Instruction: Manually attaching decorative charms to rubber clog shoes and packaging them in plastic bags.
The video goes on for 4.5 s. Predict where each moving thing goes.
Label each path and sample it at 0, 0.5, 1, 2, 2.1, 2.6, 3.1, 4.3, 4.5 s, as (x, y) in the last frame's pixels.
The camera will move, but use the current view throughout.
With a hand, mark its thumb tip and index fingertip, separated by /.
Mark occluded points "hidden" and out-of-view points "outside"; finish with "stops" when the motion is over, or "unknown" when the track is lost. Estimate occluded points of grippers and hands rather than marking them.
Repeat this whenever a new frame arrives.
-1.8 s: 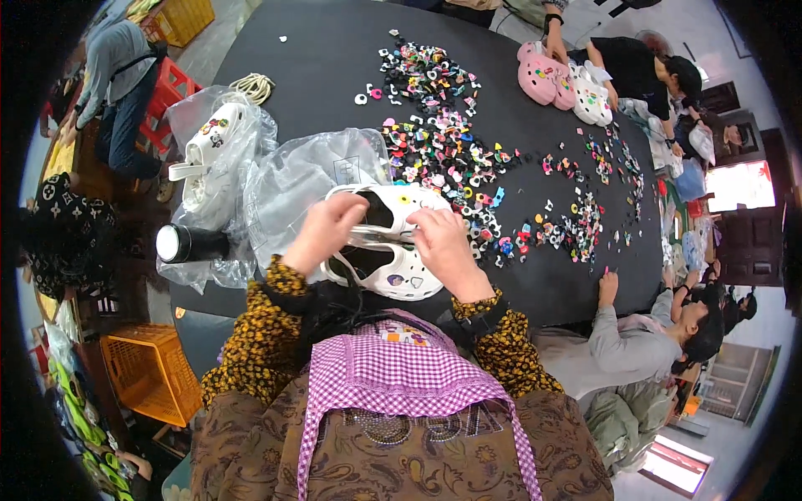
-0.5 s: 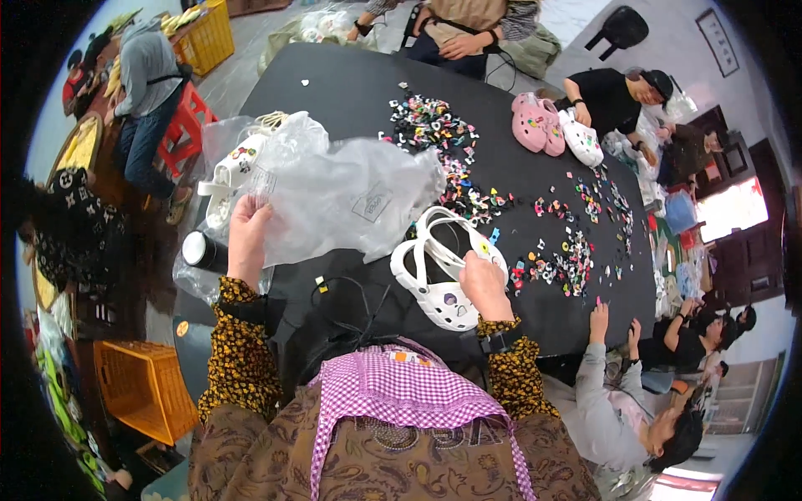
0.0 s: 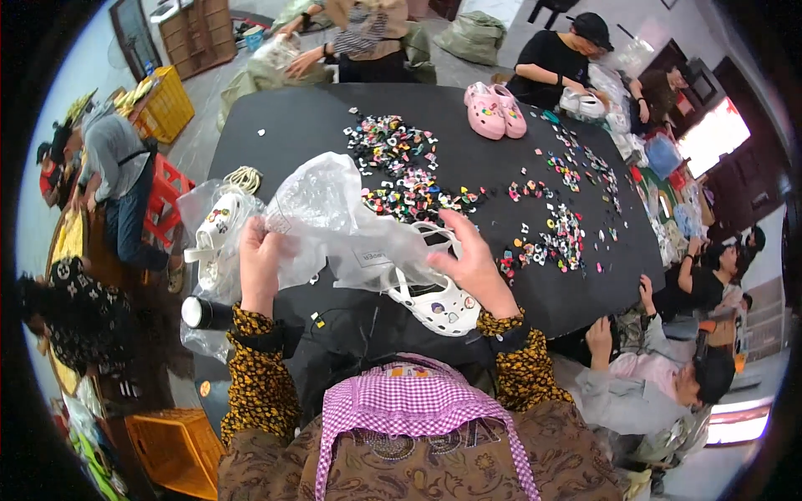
clear plastic bag: (341, 225) (401, 228) (389, 215) (393, 284) (396, 290) (434, 259) (401, 283) (426, 237) (426, 239)
left hand: (278, 233)/(279, 222) (328, 250)/(339, 230) (396, 284)/(371, 237) (364, 288)/(379, 289) (373, 287)/(385, 291) (364, 267)/(370, 263) (397, 294)/(393, 265) (404, 262)/(404, 245) (399, 289)/(403, 273)
right hand: (428, 258)/(443, 215) (445, 238)/(433, 236) (435, 235)/(414, 221) (400, 308)/(388, 263) (406, 306)/(397, 265) (452, 264)/(456, 243) (407, 283)/(398, 265) (435, 256)/(439, 237) (451, 255)/(452, 245)

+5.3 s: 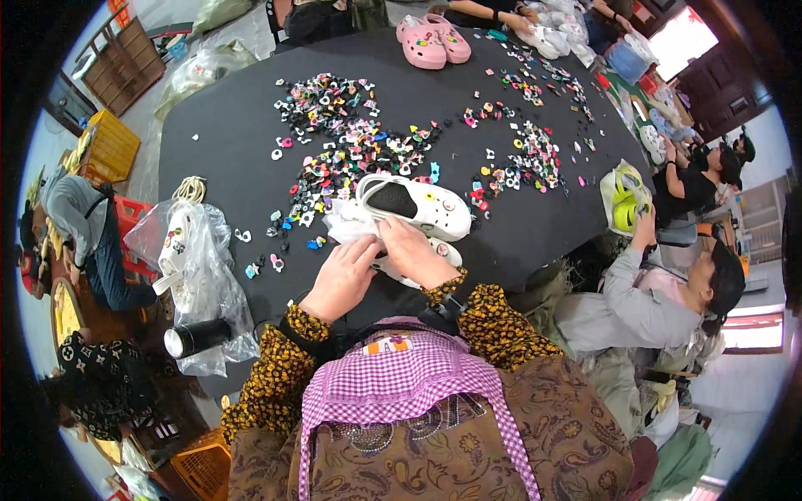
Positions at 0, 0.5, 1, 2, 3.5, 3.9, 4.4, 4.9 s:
white clog with charms: (414, 261) (407, 258) (410, 258) (408, 257) (403, 257) (434, 202) (512, 153) (512, 153)
white clog with charms: (417, 205) (417, 205) (417, 205) (417, 205) (417, 203) (463, 159) (555, 142) (555, 142)
left hand: (371, 270)/(378, 248) (384, 250)/(386, 244) (397, 241)/(394, 244) (392, 249)/(396, 240) (285, 265)/(287, 257) (278, 280)/(280, 276) (300, 297)/(299, 288) (296, 295)/(296, 287)
right hand: (387, 245)/(383, 231) (439, 260)/(445, 233) (435, 262)/(445, 242) (437, 262)/(450, 243) (420, 249)/(410, 238) (477, 201)/(473, 191) (483, 239)/(489, 230) (494, 303)/(497, 296)

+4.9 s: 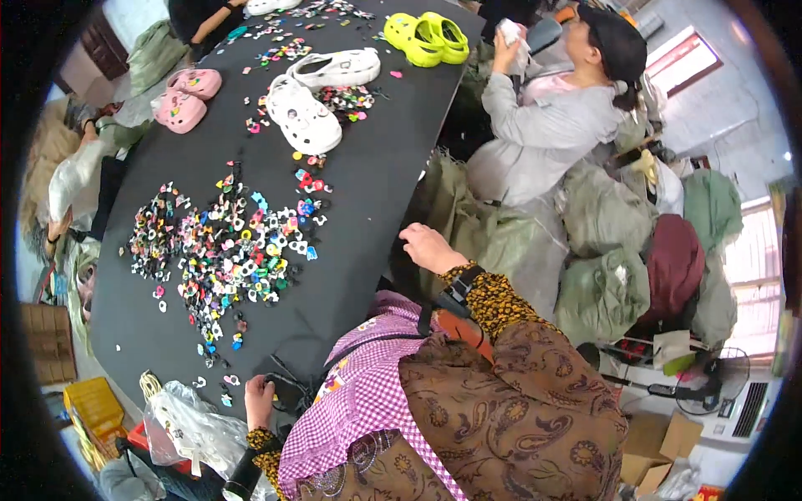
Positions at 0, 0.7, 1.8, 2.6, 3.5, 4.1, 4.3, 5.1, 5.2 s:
green woven sack: (470, 225) (462, 233) (462, 237) (451, 260) (452, 233) (454, 230) (440, 228) (434, 259) (428, 258)
bagged pair of white clogs: hidden hidden hidden hidden hidden hidden (456, 296) (466, 240) (465, 229)
left hand: (270, 384)/(265, 379) (247, 400)/(249, 391) (395, 301)/(393, 299) (388, 302)/(384, 298) (395, 306)/(397, 299) (401, 306)/(402, 298) (390, 304)/(390, 297) (394, 301)/(396, 297) (394, 300)/(397, 295)
right hand: (408, 248)/(405, 239) (471, 225)/(474, 220) (422, 308)/(412, 300) (474, 300)/(477, 301) (466, 296)/(468, 292) (484, 286)/(496, 274) (463, 291)/(467, 284) (504, 252)/(503, 252) (513, 241)/(511, 239)

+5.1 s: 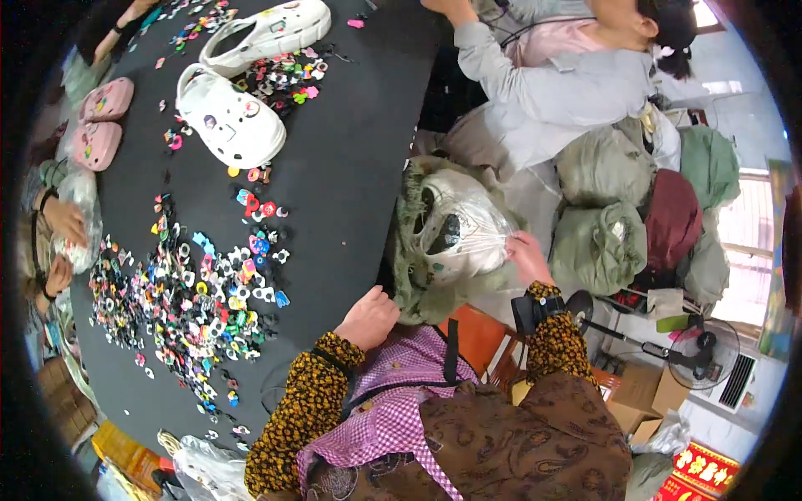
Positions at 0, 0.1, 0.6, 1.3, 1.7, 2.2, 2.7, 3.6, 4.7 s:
green woven sack: (429, 269) (420, 276) (550, 381) stops
bagged pair of white clogs: (461, 228) (462, 222) (491, 201) (389, 245) (337, 324) (373, 322) (391, 301) (390, 305) (324, 288)
thin green string: hidden hidden hidden hidden (312, 313) (346, 277) (384, 228) (388, 204) (294, 223)
left hand: (387, 321)/(389, 317) (386, 320)/(389, 314) (337, 342)/(337, 326) (339, 396)/(290, 368) (373, 344)/(329, 328) (326, 343)/(330, 332) (308, 326)/(312, 307) (275, 285)/(295, 257) (215, 304)/(206, 273)
right hand: (507, 242)/(506, 242) (520, 236)/(518, 234) (617, 211)/(616, 193) (575, 224)/(552, 185) (375, 371)/(366, 367) (463, 297)/(449, 298) (449, 268)/(444, 244) (441, 285)/(443, 233) (404, 239)/(385, 213)

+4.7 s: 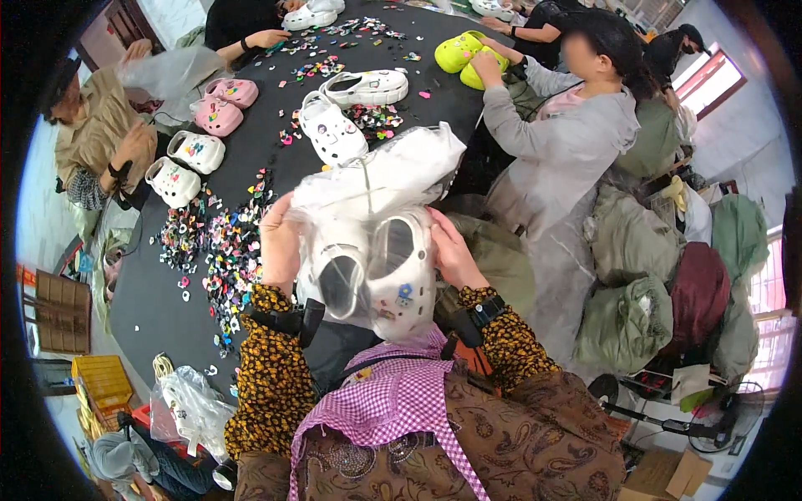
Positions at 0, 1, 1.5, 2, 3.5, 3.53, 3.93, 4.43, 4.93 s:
bagged pair of white clogs: (372, 238) (302, 204) (298, 230) (313, 242) (320, 240) (321, 240) (331, 260) (325, 293) (325, 293)
thin green string: (367, 188) (354, 202) (348, 209) (332, 212) (344, 219) (347, 215) (381, 157) (409, 199) (401, 202)
left hand: (299, 214)/(305, 191) (172, 192)/(174, 170) (191, 259)/(187, 246) (218, 289)/(223, 282) (340, 230)/(333, 216) (342, 231)/(336, 218) (354, 292)/(352, 283) (263, 308)/(262, 308) (251, 307)/(250, 311)
right hand: (435, 226)/(426, 211) (376, 253)/(368, 239) (383, 219)/(377, 223) (362, 229)/(354, 233) (349, 222)/(343, 215) (353, 216)/(347, 210) (413, 134)/(410, 136) (433, 166)/(429, 159) (399, 232)/(393, 228)

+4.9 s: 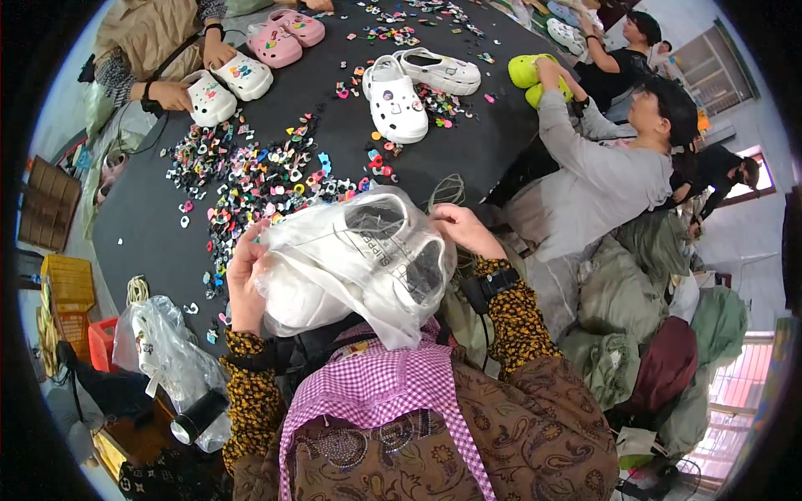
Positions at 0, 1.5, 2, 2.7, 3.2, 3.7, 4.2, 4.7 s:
bagged pair of white clogs: (353, 263) (336, 280) (336, 267) (314, 176) (354, 249) (381, 249) (405, 247) (482, 234)
thin green string: (446, 194) (430, 188) (444, 182) (451, 218) hidden hidden hidden (364, 212)
left hand: (269, 256)/(265, 260) (309, 269)/(313, 272) (203, 211)/(238, 205) (223, 120)/(250, 112) (411, 167)/(420, 184) (438, 189)/(434, 208) (372, 233)/(380, 209) (345, 222)/(327, 226)
right hand: (435, 222)/(429, 216) (440, 155)/(435, 147) (465, 162)/(461, 154) (457, 251)/(470, 240) (423, 248)/(443, 164) (450, 222)/(454, 191) (503, 205)/(498, 201) (591, 212)/(591, 199)

